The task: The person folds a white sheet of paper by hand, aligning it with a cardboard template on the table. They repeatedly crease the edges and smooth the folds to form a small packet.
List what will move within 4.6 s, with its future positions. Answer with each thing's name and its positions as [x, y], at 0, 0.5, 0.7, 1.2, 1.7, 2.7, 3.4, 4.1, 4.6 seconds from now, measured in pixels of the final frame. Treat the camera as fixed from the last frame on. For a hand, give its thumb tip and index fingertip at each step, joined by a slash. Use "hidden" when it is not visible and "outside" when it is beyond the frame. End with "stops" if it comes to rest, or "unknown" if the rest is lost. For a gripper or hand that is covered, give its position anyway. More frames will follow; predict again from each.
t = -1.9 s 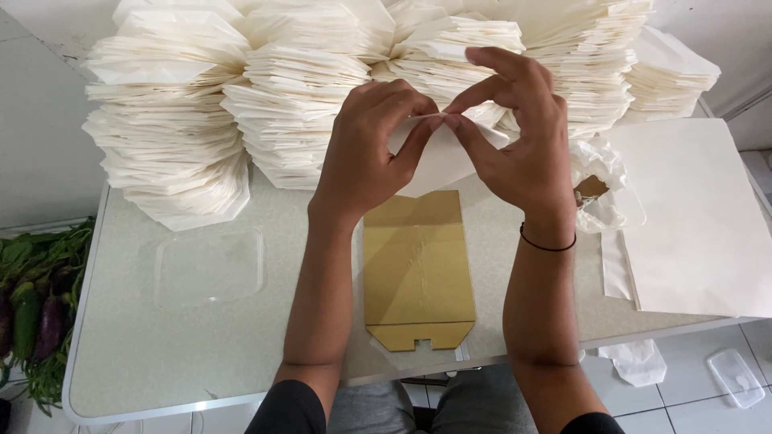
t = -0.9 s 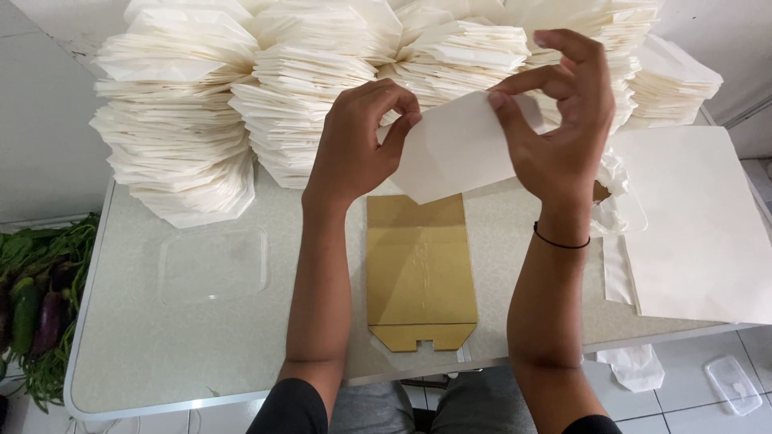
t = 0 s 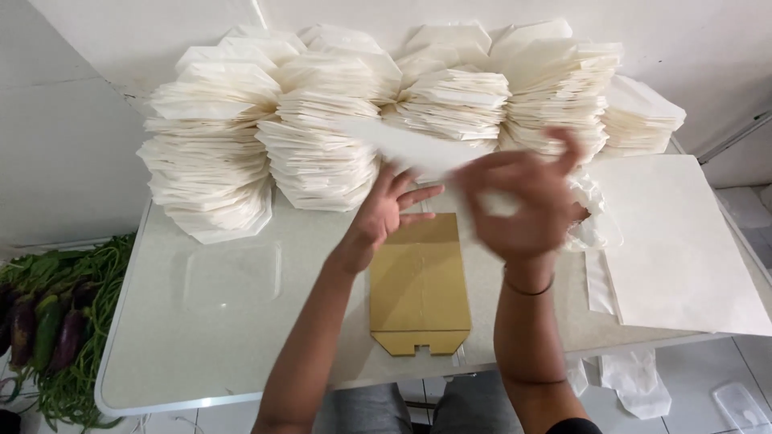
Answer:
white folded paper packet: [420, 147] [417, 187] [414, 194] [434, 167] [426, 162] [421, 167] [406, 177] [418, 166] [408, 172]
left hand: [370, 239]/[405, 160] [379, 207]/[384, 186] [375, 209]/[381, 193] [421, 234]/[407, 216] [412, 232]/[400, 217] [413, 226]/[403, 202] [421, 238]/[399, 203] [390, 214]/[397, 207] [426, 234]/[406, 213]
right hand: [456, 169]/[461, 177] [470, 224]/[509, 182] [451, 227]/[479, 182] [456, 210]/[484, 177] [432, 231]/[453, 191] [448, 215]/[467, 184] [445, 224]/[463, 188] [447, 220]/[467, 182] [438, 229]/[459, 189]

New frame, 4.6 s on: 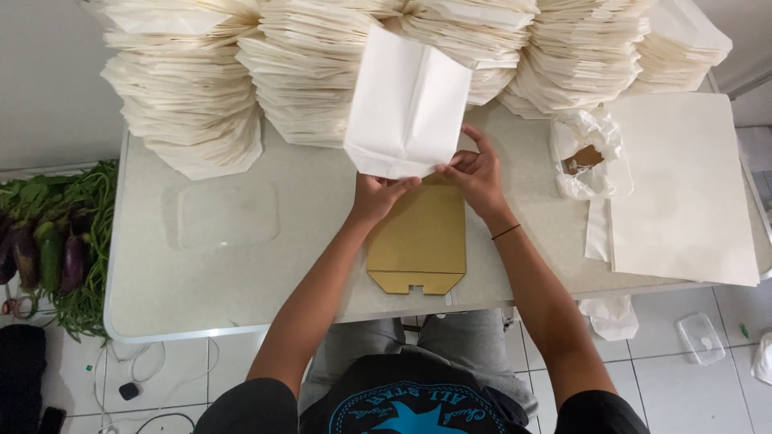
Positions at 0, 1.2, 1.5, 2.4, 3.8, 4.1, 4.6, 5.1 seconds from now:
white folded paper packet: [408, 105] [454, 128] [457, 129] [426, 222] [428, 249] [430, 253] [429, 246] [413, 219]
left hand: [424, 177]/[404, 152] [431, 198]/[426, 179] [430, 200]/[426, 181] [395, 188]/[400, 192] [414, 189]/[413, 196] [420, 195]/[418, 199] [413, 189]/[411, 194] [376, 167]/[379, 174]
right hand: [437, 170]/[463, 126] [527, 135]/[538, 120] [535, 139]/[546, 124] [516, 151]/[503, 130] [437, 200]/[433, 163] [431, 203]/[428, 164] [434, 198]/[434, 153] [471, 180]/[475, 141]

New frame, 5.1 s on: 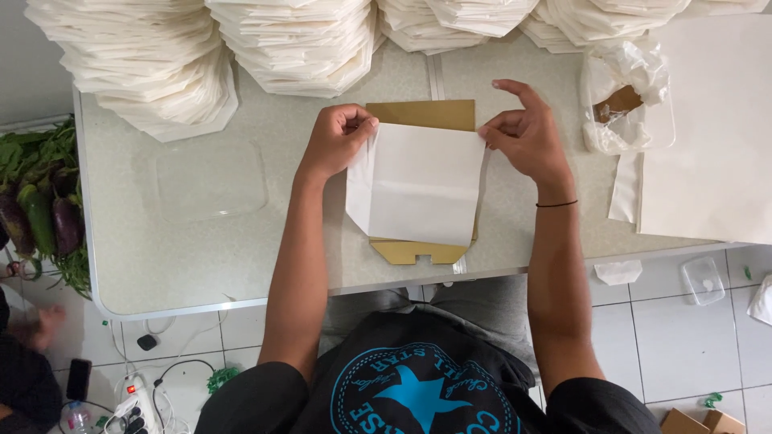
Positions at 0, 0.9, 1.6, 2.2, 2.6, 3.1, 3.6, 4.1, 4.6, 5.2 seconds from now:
white folded paper packet: [419, 183] [434, 196] [441, 218] [442, 216] [434, 232] [436, 206] [435, 213] [433, 224] [420, 226] [426, 215]
left hand: [374, 123]/[378, 131] [396, 135]/[398, 146] [418, 148]/[419, 158] [418, 147]/[420, 159] [426, 167]/[426, 176] [402, 144]/[402, 157] [408, 147]/[408, 161] [418, 154]/[417, 166] [417, 153]/[412, 165] [411, 147]/[410, 160]
right hand: [486, 136]/[493, 86] [466, 153]/[463, 109] [451, 150]/[453, 105] [451, 147]/[455, 104] [439, 163]/[435, 119] [465, 136]/[475, 93] [450, 150]/[455, 105] [441, 162]/[438, 116] [444, 164]/[441, 118] [454, 142]/[462, 102]

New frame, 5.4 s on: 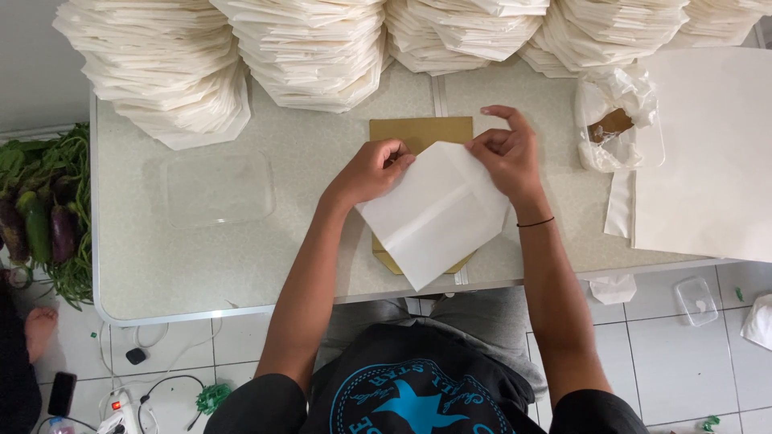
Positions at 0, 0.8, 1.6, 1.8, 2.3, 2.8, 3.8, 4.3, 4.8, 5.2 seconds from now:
white folded paper packet: [434, 212] [475, 145] [437, 61] [471, 71] [447, 61] [440, 101] [437, 228] [413, 201] [421, 233] [430, 224]
left hand: [410, 156]/[408, 169] [374, 139]/[376, 147] [426, 157]/[428, 147] [436, 161]/[436, 156] [431, 143]/[423, 144] [396, 139]/[402, 138] [426, 166]/[426, 172] [379, 142]/[385, 148] [413, 166]/[416, 166] [410, 163]/[413, 167]
right hand: [471, 146]/[484, 110] [555, 112]/[578, 96] [473, 143]/[504, 99] [448, 153]/[483, 98] [461, 144]/[500, 96] [558, 102]/[553, 94] [445, 173]/[445, 136] [479, 157]/[481, 122] [459, 171]/[457, 133] [452, 182]/[450, 140]

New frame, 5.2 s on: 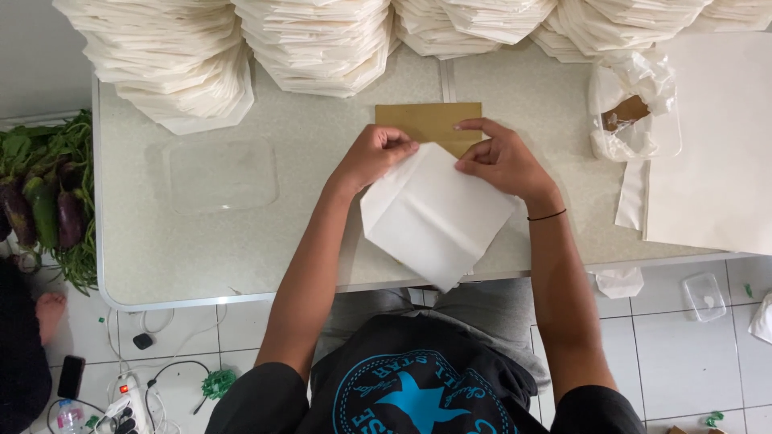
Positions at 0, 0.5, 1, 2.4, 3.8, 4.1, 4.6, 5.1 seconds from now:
white folded paper packet: [435, 215] [444, 229] [445, 218] [446, 223] [446, 204] [460, 185] [475, 150] [461, 64]
left hand: [416, 151]/[418, 155] [434, 162]/[437, 167] [421, 155]/[423, 162] [423, 159]/[425, 169] [418, 152]/[417, 161] [404, 142]/[403, 157] [381, 125]/[377, 142] [458, 164]/[454, 133]
right hand: [459, 172]/[458, 128] [454, 162]/[456, 124] [466, 150]/[472, 116] [454, 161]/[459, 116] [481, 134]/[497, 99] [505, 115]/[526, 92] [546, 98]/[567, 86] [525, 107]/[556, 77]

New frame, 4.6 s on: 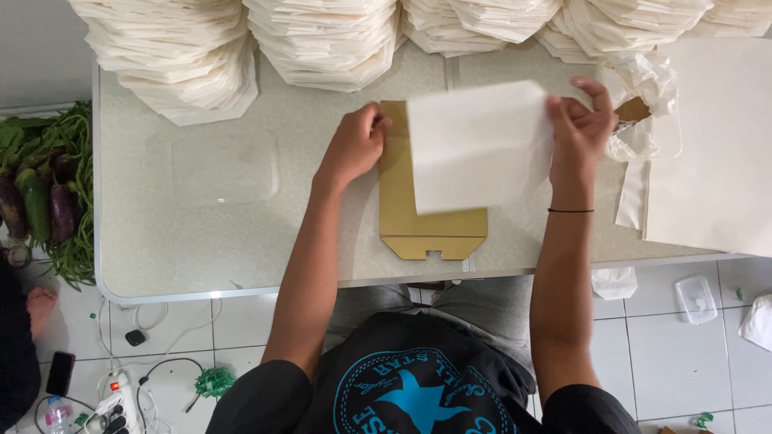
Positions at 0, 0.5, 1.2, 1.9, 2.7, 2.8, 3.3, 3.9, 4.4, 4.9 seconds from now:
white folded paper packet: [479, 147] [469, 60] [451, 64] [449, 63] [462, 50] [456, 49] [469, 54] [460, 142] [455, 202] [448, 197]
left hand: [386, 120]/[382, 136] [464, 159]/[460, 129] [452, 139]/[443, 138] [448, 145]/[441, 132] [450, 138]/[434, 111] [448, 138]/[432, 111] [451, 143]/[439, 114] [415, 129]/[413, 148] [438, 142]/[439, 149] [429, 132]/[429, 141]
right hand: [550, 97]/[571, 85] [529, 105]/[562, 75] [456, 141]/[488, 94] [503, 112]/[527, 81] [465, 135]/[490, 95] [476, 125]/[498, 88] [521, 100]/[545, 76] [551, 94]/[591, 73] [462, 147]/[471, 104] [469, 143]/[475, 101]

